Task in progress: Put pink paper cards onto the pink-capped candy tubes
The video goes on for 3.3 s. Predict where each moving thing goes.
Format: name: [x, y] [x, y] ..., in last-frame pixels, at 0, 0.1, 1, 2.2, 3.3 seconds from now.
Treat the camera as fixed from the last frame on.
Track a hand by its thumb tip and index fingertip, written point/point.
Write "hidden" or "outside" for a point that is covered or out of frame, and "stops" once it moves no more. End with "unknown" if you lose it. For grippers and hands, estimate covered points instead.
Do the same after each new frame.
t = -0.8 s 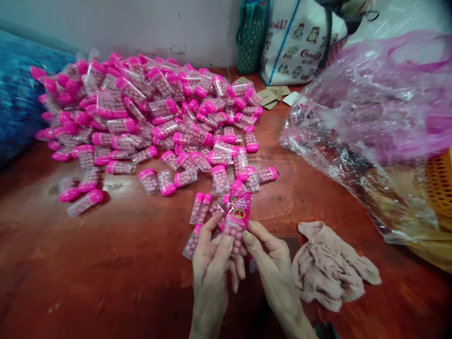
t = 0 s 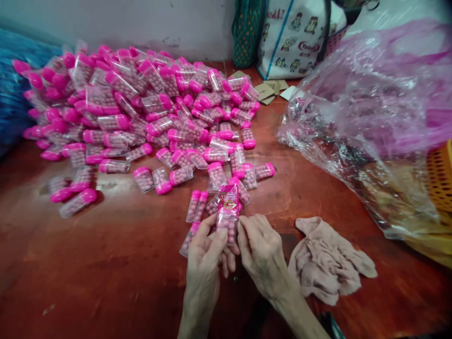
pink-capped candy tube: [227, 224] [227, 224] [224, 227] [234, 246] [216, 271]
pink printed label sleeve: [228, 205] [228, 206] [228, 209] [242, 227] [216, 265]
left hand: [228, 227]/[223, 215] [228, 228]/[225, 217] [225, 235]/[217, 220] [232, 252]/[228, 237] [209, 288]/[205, 262]
right hand: [241, 228]/[234, 232] [241, 228]/[236, 237] [243, 240]/[234, 251] [240, 241]/[230, 241] [212, 288]/[210, 281]

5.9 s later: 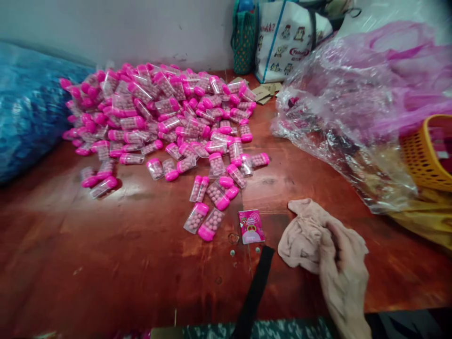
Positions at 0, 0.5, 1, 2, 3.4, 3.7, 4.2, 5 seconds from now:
pink printed label sleeve: [251, 226] [251, 226] [251, 226] [250, 225] [266, 226] [249, 225] stops
beige cloth: [315, 237] [322, 233] [324, 241] [320, 236] stops
right hand: [323, 239]/[326, 222] [336, 236]/[328, 243] [320, 237]/[325, 227] [264, 231]/[258, 220] [280, 229]/[274, 229] [273, 238]/[262, 236] [228, 265]/[229, 266] [230, 264]/[231, 268]

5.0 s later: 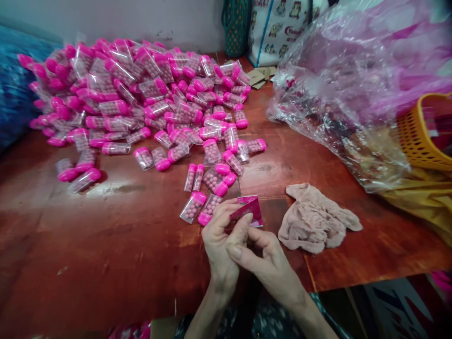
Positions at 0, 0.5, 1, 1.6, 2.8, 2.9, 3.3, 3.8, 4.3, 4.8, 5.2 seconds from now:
pink printed label sleeve: [245, 211] [252, 219] [240, 219] [238, 220] [219, 232] [214, 232] [165, 235] [164, 230] [167, 224] [172, 226] [177, 226]
pink-capped candy tube: [209, 210] [209, 210] [209, 210] [209, 210] [209, 210] [209, 210] [206, 214] [204, 224] [206, 228] [197, 234] [203, 236]
left hand: [248, 216]/[247, 209] [253, 222]/[250, 212] [247, 218]/[246, 214] [230, 217]/[229, 215] [214, 218]/[220, 220] [216, 230]/[215, 227] [158, 224]/[154, 225] [158, 223]/[154, 223] [161, 219]/[157, 221] [168, 218]/[165, 219] [174, 216]/[171, 217]
right hand: [231, 249]/[232, 253] [259, 230]/[259, 223] [252, 227]/[252, 246] [243, 226]/[240, 229] [229, 231]/[233, 245] [225, 232]/[229, 246] [217, 223]/[202, 205] [214, 239]/[211, 221] [204, 236]/[212, 217] [192, 243]/[191, 236] [196, 246]/[192, 228]

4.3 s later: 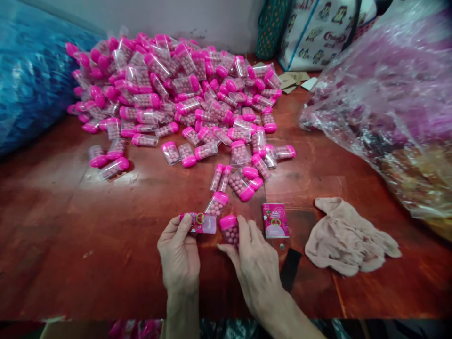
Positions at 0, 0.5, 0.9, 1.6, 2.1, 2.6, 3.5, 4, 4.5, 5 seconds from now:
pink printed label sleeve: [198, 223] [204, 226] [211, 227] [217, 216] [220, 216] [227, 209] [234, 208] [228, 210] [232, 207] [259, 205]
pink-capped candy tube: [231, 232] [228, 237] [234, 240] [244, 239] [244, 238] [246, 231] [249, 226] [244, 229] [247, 224] [258, 231]
left hand: [190, 216]/[186, 217] [197, 216]/[194, 217] [205, 215]/[201, 215] [228, 220]/[227, 218] [232, 228]/[235, 222] [237, 219]/[240, 216] [245, 224]/[245, 215] [240, 222]/[244, 214] [239, 219]/[249, 212] [261, 232]/[263, 234]
right hand: [228, 240]/[237, 220] [223, 246]/[220, 239] [227, 250]/[221, 230] [231, 251]/[236, 218] [235, 249]/[235, 256] [237, 234]/[234, 236] [239, 238]/[235, 224] [234, 244]/[231, 236] [244, 241]/[243, 223] [260, 217]/[255, 226]

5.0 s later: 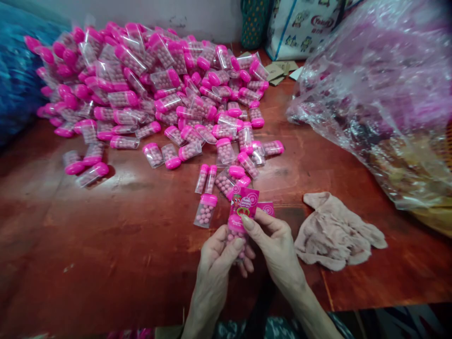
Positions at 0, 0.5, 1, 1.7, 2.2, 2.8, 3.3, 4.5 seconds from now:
pink printed label sleeve: [244, 207] [261, 212] [259, 215] [248, 207] [252, 215] [242, 208] [252, 217] [233, 227]
pink-capped candy tube: [237, 239] [241, 235] [242, 239] [231, 229] [234, 240] [226, 229] [235, 239] [241, 239]
left hand: [245, 236]/[249, 238] [252, 241]/[252, 243] [254, 243]/[246, 234] [238, 236]/[233, 232] [246, 241]/[237, 238] [235, 230]/[230, 229] [248, 235]/[238, 233] [243, 231]/[248, 230]
right hand: [243, 221]/[239, 229] [245, 221]/[241, 218] [240, 220]/[236, 239] [234, 230]/[230, 233] [232, 228]/[232, 237] [236, 226]/[237, 245] [234, 227]/[237, 236] [239, 254]/[232, 248]

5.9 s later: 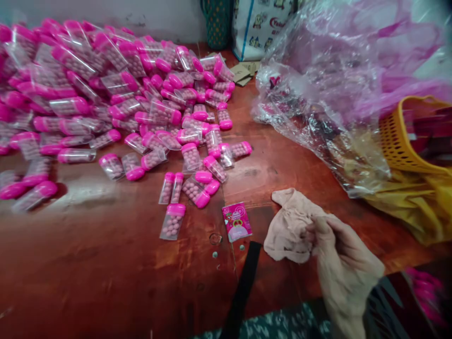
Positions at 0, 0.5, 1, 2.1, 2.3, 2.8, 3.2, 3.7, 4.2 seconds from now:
beige cloth: [298, 228] [297, 226] [296, 225] [305, 219] hidden hidden hidden [300, 225] [304, 227]
pink-capped candy tube: [172, 221] [172, 221] [172, 221] [172, 221] [172, 221] [172, 221] [169, 244] [181, 233] [187, 210]
pink-capped candy tube: [196, 192] [196, 192] [196, 192] [196, 192] [196, 192] [196, 192] [220, 210] stops
pink-capped candy tube: [35, 197] [35, 197] [35, 197] [35, 197] [35, 197] [84, 174] hidden hidden hidden

